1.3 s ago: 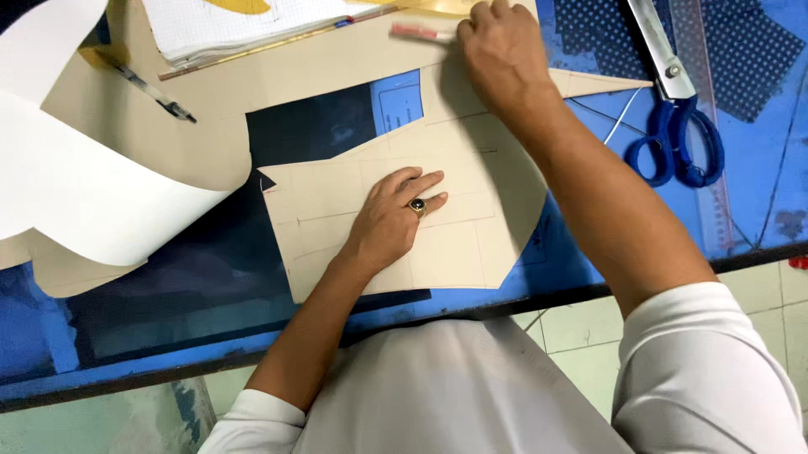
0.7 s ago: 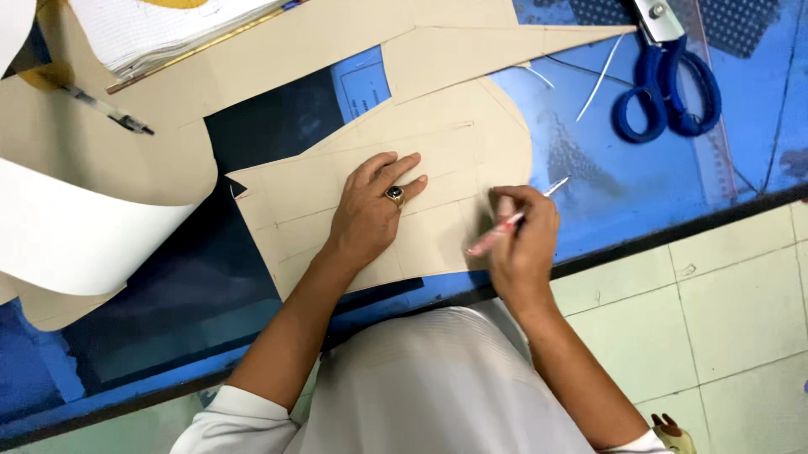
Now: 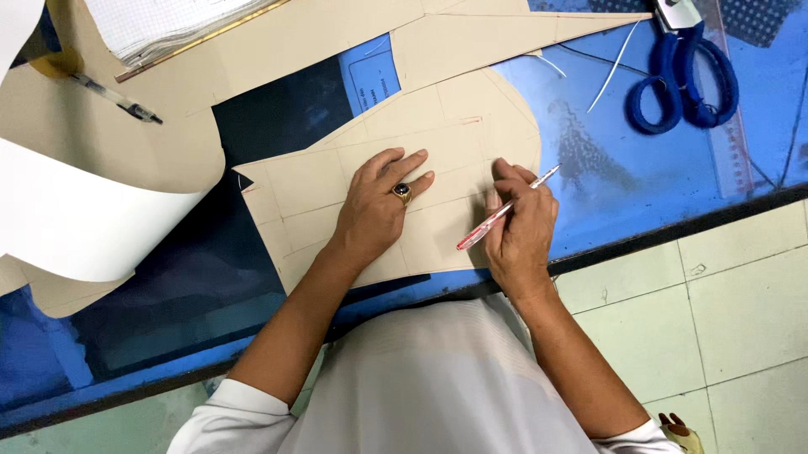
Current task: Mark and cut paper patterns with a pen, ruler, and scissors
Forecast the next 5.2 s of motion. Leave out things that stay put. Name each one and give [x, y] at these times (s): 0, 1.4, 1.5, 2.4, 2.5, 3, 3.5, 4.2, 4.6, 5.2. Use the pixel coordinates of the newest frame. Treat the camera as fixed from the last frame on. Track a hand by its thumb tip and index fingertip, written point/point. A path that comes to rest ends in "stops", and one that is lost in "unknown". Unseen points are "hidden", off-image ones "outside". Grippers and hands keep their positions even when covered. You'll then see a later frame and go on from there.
red pen: [508, 208] [524, 204] [524, 204] [522, 208] [521, 206] [520, 207] [518, 209] [557, 215] [704, 166] [615, 125]
blue-handled scissors: [679, 35] [679, 35] [679, 35] [679, 35] [679, 35] [679, 35] [679, 35] [679, 35] [679, 35] [644, 38]
left hand: [406, 190]/[431, 179] [406, 191]/[431, 180] [406, 192]/[431, 181] [407, 190]/[430, 182] [407, 191]/[430, 181] [403, 194]/[428, 180] [401, 194]/[430, 180] [402, 197]/[432, 183] [419, 195]/[424, 193] [540, 184]/[546, 171]
right hand: [488, 193]/[498, 188] [496, 175]/[491, 166] [496, 175]/[490, 168] [497, 176]/[489, 170] [497, 176]/[490, 169] [492, 176]/[484, 171] [489, 177]/[485, 171] [551, 167]/[551, 145] [697, 143]/[708, 130] [612, 105]/[627, 95]

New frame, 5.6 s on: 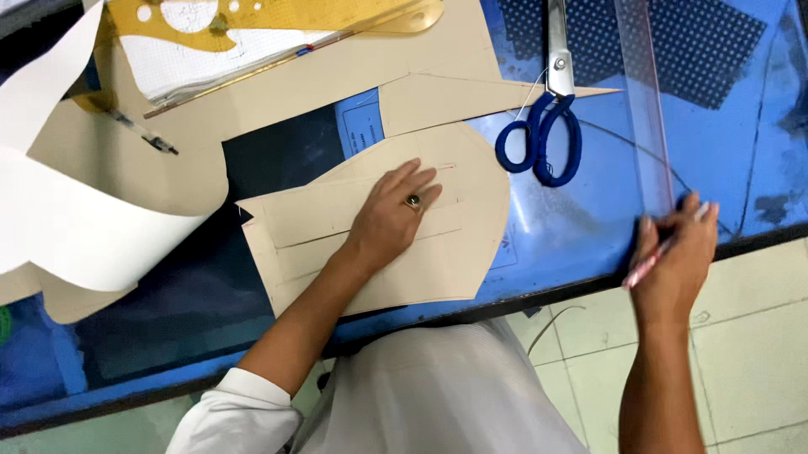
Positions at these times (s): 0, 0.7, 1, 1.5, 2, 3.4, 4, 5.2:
red pen: [664, 248] [486, 375] [474, 381] [484, 259] [477, 260] [473, 224] [468, 233] [614, 178]
clear straight ruler: [645, 103] [439, 188] [429, 216] [432, 223] [430, 216] [432, 217] [429, 219] [604, 53]
narrow beige pattern strip: [343, 208] [343, 208] [343, 208] [343, 208] [343, 208] [343, 208] [343, 208] [338, 225]
left hand: [429, 196]/[421, 204] [428, 204]/[428, 175] [448, 223]/[447, 179] [452, 226]/[450, 179] [452, 224]/[451, 179] [445, 222]/[453, 177] [448, 223]/[449, 177] [426, 207]/[406, 183]
right hand: [646, 220]/[659, 223] [460, 341]/[486, 354] [440, 345]/[468, 343] [468, 234]/[469, 222] [465, 234]/[462, 220] [458, 196]/[455, 189] [457, 210]/[449, 199] [618, 185]/[627, 132]

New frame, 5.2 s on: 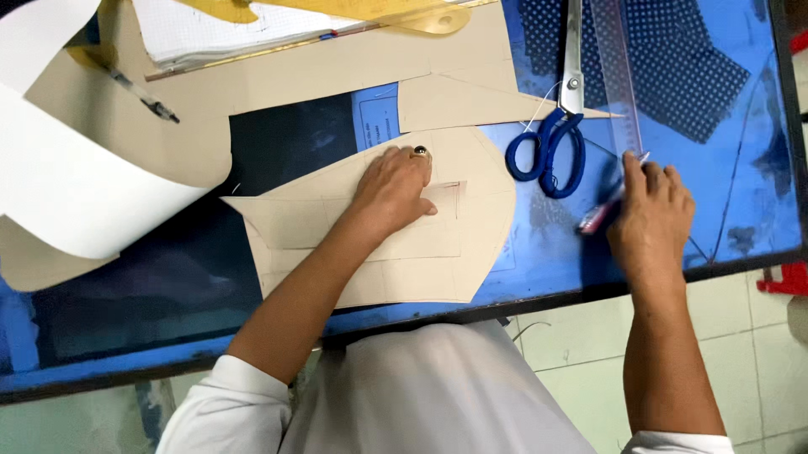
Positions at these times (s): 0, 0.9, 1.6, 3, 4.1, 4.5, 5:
clear straight ruler: [619, 82] [614, 114] stops
large rounded beige pattern piece: [391, 233] [391, 233] [391, 233] [378, 224] [374, 241] stops
narrow beige pattern strip: [343, 218] [340, 209] [354, 217] [327, 136] [316, 166] stops
left hand: [434, 209]/[418, 183] [410, 189]/[415, 173] [340, 220]/[339, 200] [235, 175]/[221, 183] [231, 199]/[217, 205] [233, 186]/[216, 192] [240, 189]/[221, 190]
right hand: [614, 206]/[627, 158] [473, 189]/[456, 186] [458, 191]/[452, 193] [447, 138]/[436, 112] [403, 169]/[408, 149] [384, 181]/[403, 141] [386, 179]/[405, 140]

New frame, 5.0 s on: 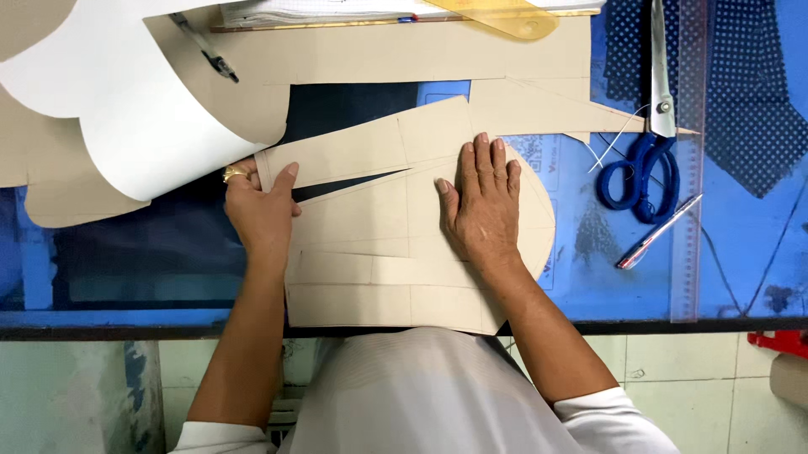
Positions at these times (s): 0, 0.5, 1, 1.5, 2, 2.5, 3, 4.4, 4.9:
left hand: [291, 167]/[271, 164] [277, 175]/[257, 170] [287, 179]/[258, 172] [410, 194]/[413, 168] [417, 193]/[416, 167] [414, 186]/[416, 165] [414, 187]/[415, 165] [407, 193]/[412, 171] [403, 191]/[408, 167]

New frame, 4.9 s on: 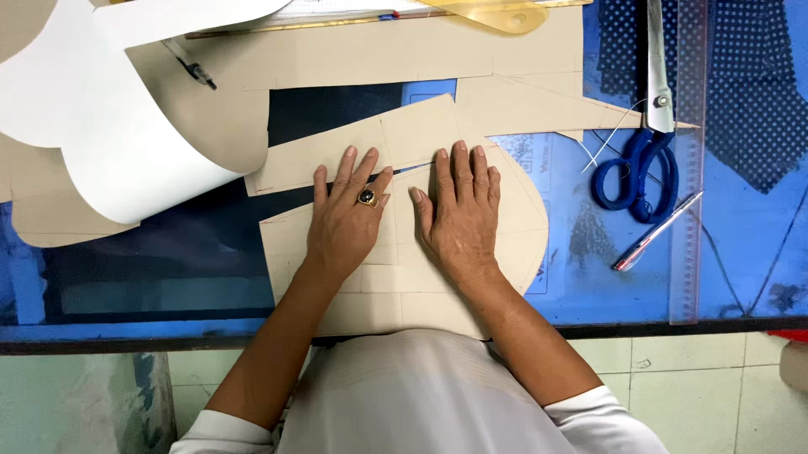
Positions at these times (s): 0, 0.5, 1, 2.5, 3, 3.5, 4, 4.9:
left hand: [385, 196]/[390, 170] [385, 196]/[389, 169] [386, 196]/[382, 172] [354, 216]/[321, 183] [352, 217]/[320, 184] [351, 217]/[321, 186] [355, 218]/[322, 186] [351, 218]/[329, 186]
right hand: [412, 190]/[439, 152] [413, 190]/[444, 153] [412, 192]/[441, 156] [383, 192]/[381, 174] stops

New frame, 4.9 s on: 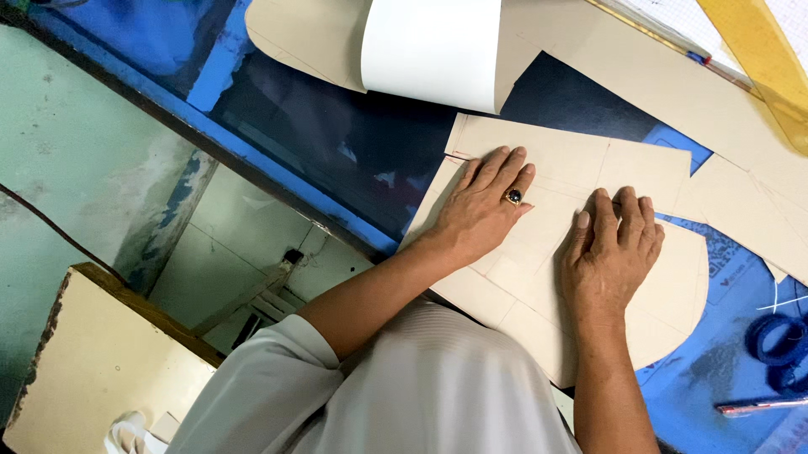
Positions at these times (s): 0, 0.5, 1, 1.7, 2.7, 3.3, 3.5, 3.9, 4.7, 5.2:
red pen: [763, 405] [763, 405] [763, 405] [763, 405] [763, 405] [763, 405] [763, 405] [763, 405] [772, 415] [605, 263]
right hand: [587, 215]/[600, 193] [588, 215]/[599, 194] [588, 215]/[600, 194] [589, 214]/[601, 194] [588, 215]/[601, 194] [588, 213]/[601, 196] [586, 214]/[602, 193] [588, 215]/[601, 193] [784, 375]/[777, 407] [560, 252]/[598, 187]

